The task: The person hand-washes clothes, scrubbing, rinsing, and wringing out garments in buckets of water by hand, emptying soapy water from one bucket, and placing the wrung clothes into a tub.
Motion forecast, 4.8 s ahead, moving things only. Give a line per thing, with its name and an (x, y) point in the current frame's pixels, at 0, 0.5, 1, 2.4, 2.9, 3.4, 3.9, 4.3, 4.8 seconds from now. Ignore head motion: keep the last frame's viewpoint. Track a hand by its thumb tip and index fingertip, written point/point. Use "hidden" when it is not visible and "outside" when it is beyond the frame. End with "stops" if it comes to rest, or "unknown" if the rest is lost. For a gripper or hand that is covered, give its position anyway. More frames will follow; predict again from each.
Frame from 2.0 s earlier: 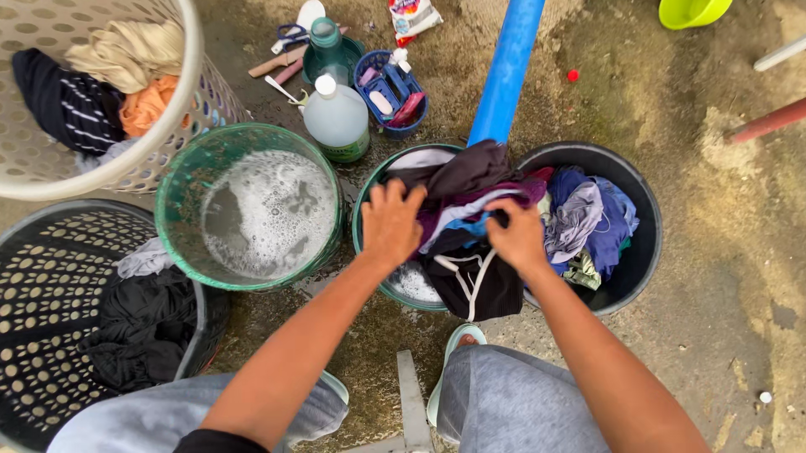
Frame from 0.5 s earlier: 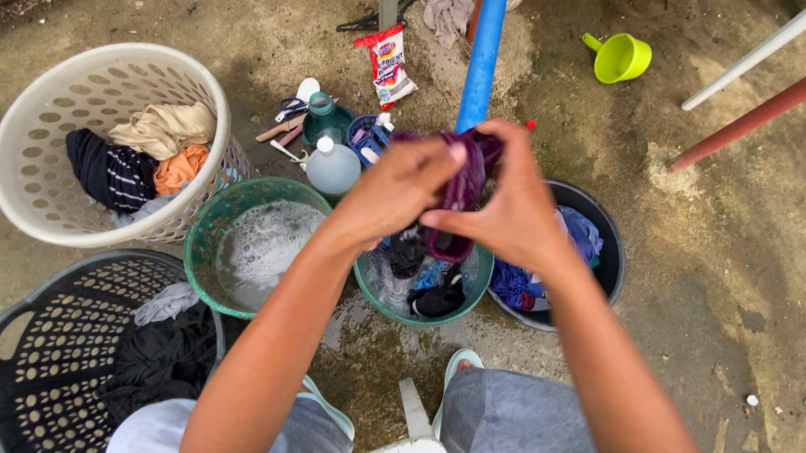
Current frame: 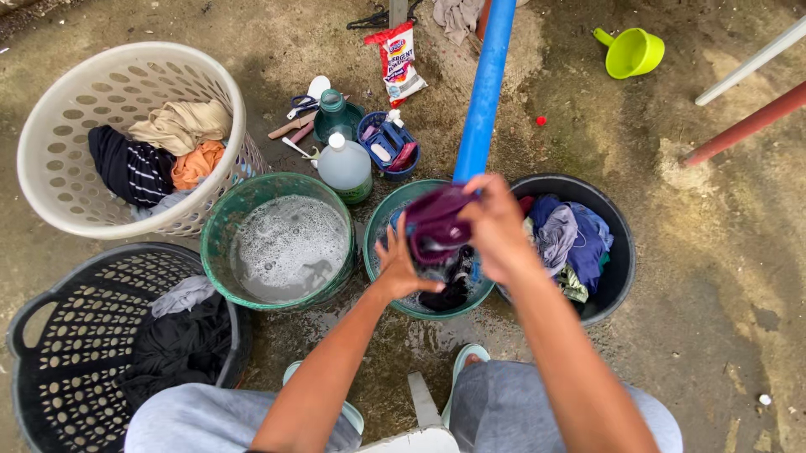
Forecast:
dark purple garment: (440, 223) (488, 198) (438, 187) (263, 237) stops
blue and black garment: (463, 267) (463, 267) (463, 267) (489, 210) (434, 256) (496, 202) (417, 203) (401, 201) (306, 195)
left hand: (437, 293)/(403, 222) (519, 196)/(504, 117) (410, 169)/(446, 172) (431, 257)/(424, 237) (401, 276)/(390, 235) (446, 204)/(433, 182) (380, 179)/(401, 179) (438, 191)/(446, 209) (282, 203)/(301, 202)
right hand: (461, 213)/(469, 194) (545, 224)/(495, 230) (465, 149)/(464, 148) (525, 145)/(515, 128) (449, 261)/(444, 255) (601, 216)/(593, 220) (464, 177)/(449, 188) (387, 252)/(399, 250) (420, 200)/(414, 189)

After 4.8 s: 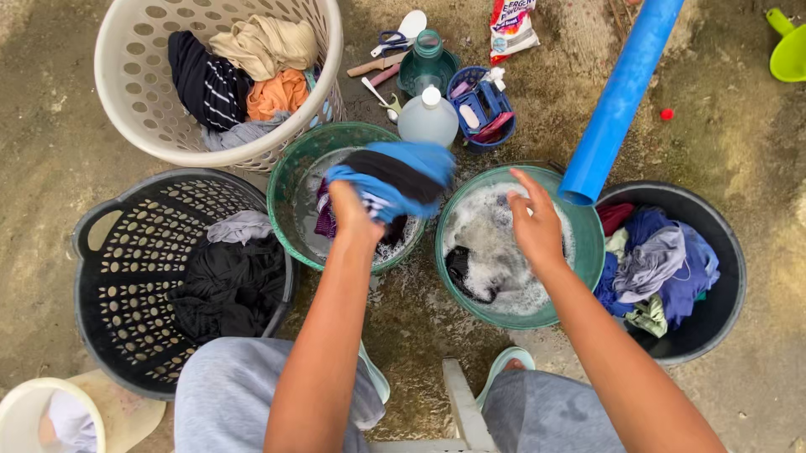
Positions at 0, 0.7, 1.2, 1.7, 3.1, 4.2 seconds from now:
blue and black garment: (393, 179) (318, 196) stops
black garment with white trim: (469, 271) (551, 303) (639, 267) (527, 237) (355, 206) (355, 206)
grey-purple garment with cross pattern: hidden hidden hidden hidden (583, 263) (480, 237)
left hand: (350, 165)/(372, 168) (501, 328)/(508, 233) (631, 253)/(636, 197) (521, 205)/(549, 217) (549, 254)/(535, 209) (468, 175)/(508, 181)
right hand: (510, 198)/(505, 183) (611, 288)/(588, 288) (646, 266)/(588, 240) (542, 229)/(558, 237) (679, 278)/(615, 245) (468, 257)/(491, 243)

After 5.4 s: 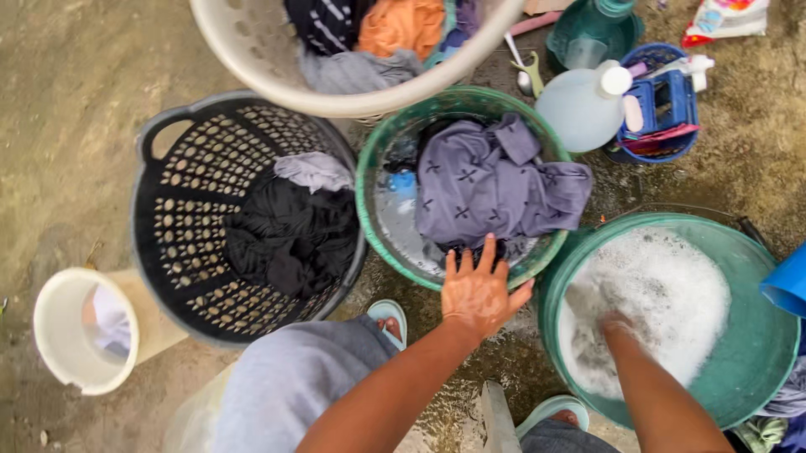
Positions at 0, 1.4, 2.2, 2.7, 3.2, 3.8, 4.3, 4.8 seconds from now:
light grey cloth: (314, 171) (314, 171) hidden outside (779, 324) stops
plain black garment: hidden hidden (240, 282) (240, 282) (240, 282) (277, 219) (156, 356) hidden
large black garment with white logo: (292, 234) (263, 220) hidden (569, 338) (505, 292) (452, 243) (527, 338) outside
left hand: (530, 285)/(500, 263) (299, 239)/(281, 225) outside (639, 387)/(646, 318) (346, 212)/(346, 196) (299, 270)/(291, 257) (318, 219)/(326, 238) unknown
right hand: (569, 285)/(569, 276) (334, 240)/(339, 222) unknown

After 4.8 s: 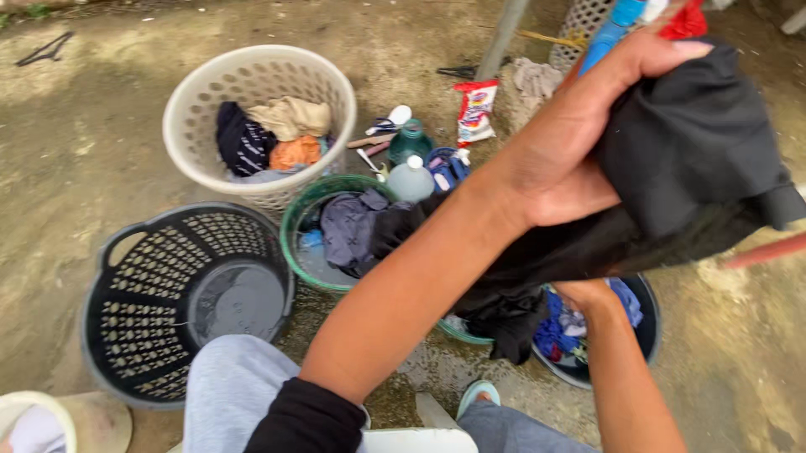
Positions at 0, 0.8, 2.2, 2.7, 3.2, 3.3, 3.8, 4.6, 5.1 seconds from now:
light grey cloth: (519, 221) (519, 221) (519, 221) (519, 221) (519, 221) (519, 221) (490, 255) (554, 195) (476, 217)
plain black garment: (686, 151) (455, 257) (567, 215) (513, 212) (440, 207) (397, 189) (349, 209) stops
left hand: (663, 63)/(692, 87) (456, 315)/(455, 286) (560, 254)/(547, 203) (498, 234)/(519, 243) (391, 224)/(412, 222) (365, 229)/(394, 219) (449, 280)/(455, 244) (519, 229)/(529, 183) (468, 205)/(498, 210)
right hand: (526, 261)/(529, 230) (472, 301)/(477, 281) (572, 235)/(553, 229) (490, 230)/(489, 220) (509, 219)/(497, 212) (510, 241)/(512, 237) (470, 290)/(474, 284) (558, 214)/(528, 212) (449, 246)/(461, 246)

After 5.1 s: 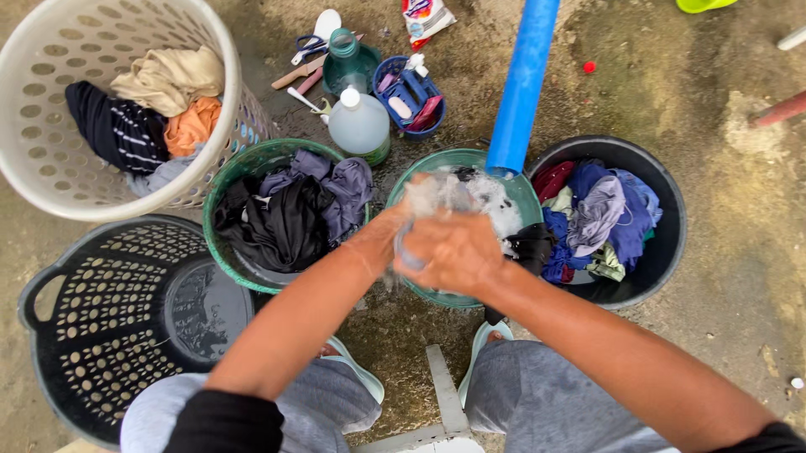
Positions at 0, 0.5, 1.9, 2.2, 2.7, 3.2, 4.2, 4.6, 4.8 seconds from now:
light grey cloth: (416, 239) (297, 195) (314, 230) (314, 230) (314, 230) (314, 230) (314, 230) hidden hidden
large black garment with white logo: hidden hidden (477, 266) (440, 247) (443, 233) (507, 304) (293, 242) (277, 206) (278, 201)
black mesh garment: (530, 249) (530, 249) (530, 249) (530, 249) (530, 249) (530, 249) (530, 249) (507, 264) (447, 236)
left hand: (418, 176)/(458, 174) (291, 218)/(287, 202) (490, 278)/(485, 212) (406, 202)/(389, 200) (371, 182)/(417, 176) (493, 217)/(487, 211) (285, 203)/(240, 187) (359, 213)/(323, 188) (349, 233)/(328, 192)
right hand: (399, 255)/(415, 250) (448, 216)/(456, 191) (497, 211)/(473, 203) (494, 206)/(460, 200) (508, 178)/(453, 176) (528, 238)/(494, 226) (436, 198)/(436, 196) (484, 264)/(486, 256) (447, 214)/(449, 211)

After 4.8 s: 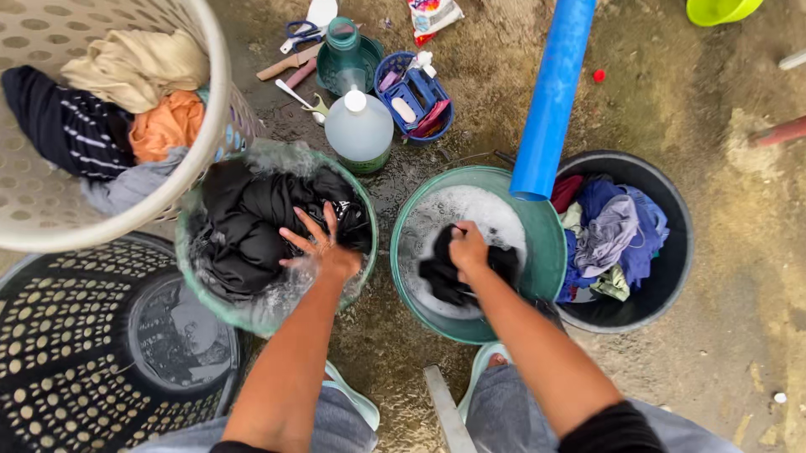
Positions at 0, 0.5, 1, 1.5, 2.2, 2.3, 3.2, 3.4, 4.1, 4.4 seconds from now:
large black garment with white logo: (271, 224) (264, 231) (240, 274) (240, 274) hidden hidden hidden hidden hidden hidden
black mesh garment: (463, 267) (448, 260) (649, 396) (518, 310) (258, 236) stops
small black cloth: hidden hidden hidden hidden (474, 274) (474, 274) (549, 267) (570, 290) (495, 297) (342, 215)
left hand: (349, 251)/(326, 205) (371, 268)/(359, 232) (537, 273)/(518, 230) (491, 254)/(513, 255) (319, 263)/(361, 249) (341, 273)/(381, 261) (534, 297)/(543, 230) (563, 338)/(595, 261) (495, 256)/(508, 275) (323, 212)/(301, 215)
right hand: (456, 231)/(457, 227) (442, 279)/(439, 279) (705, 300)/(666, 301) (532, 276)/(536, 278) (484, 226)/(476, 208) (475, 256)/(483, 225) (598, 249)/(543, 253) (598, 242)/(555, 244) (491, 281)/(506, 287) (506, 237)/(504, 201)

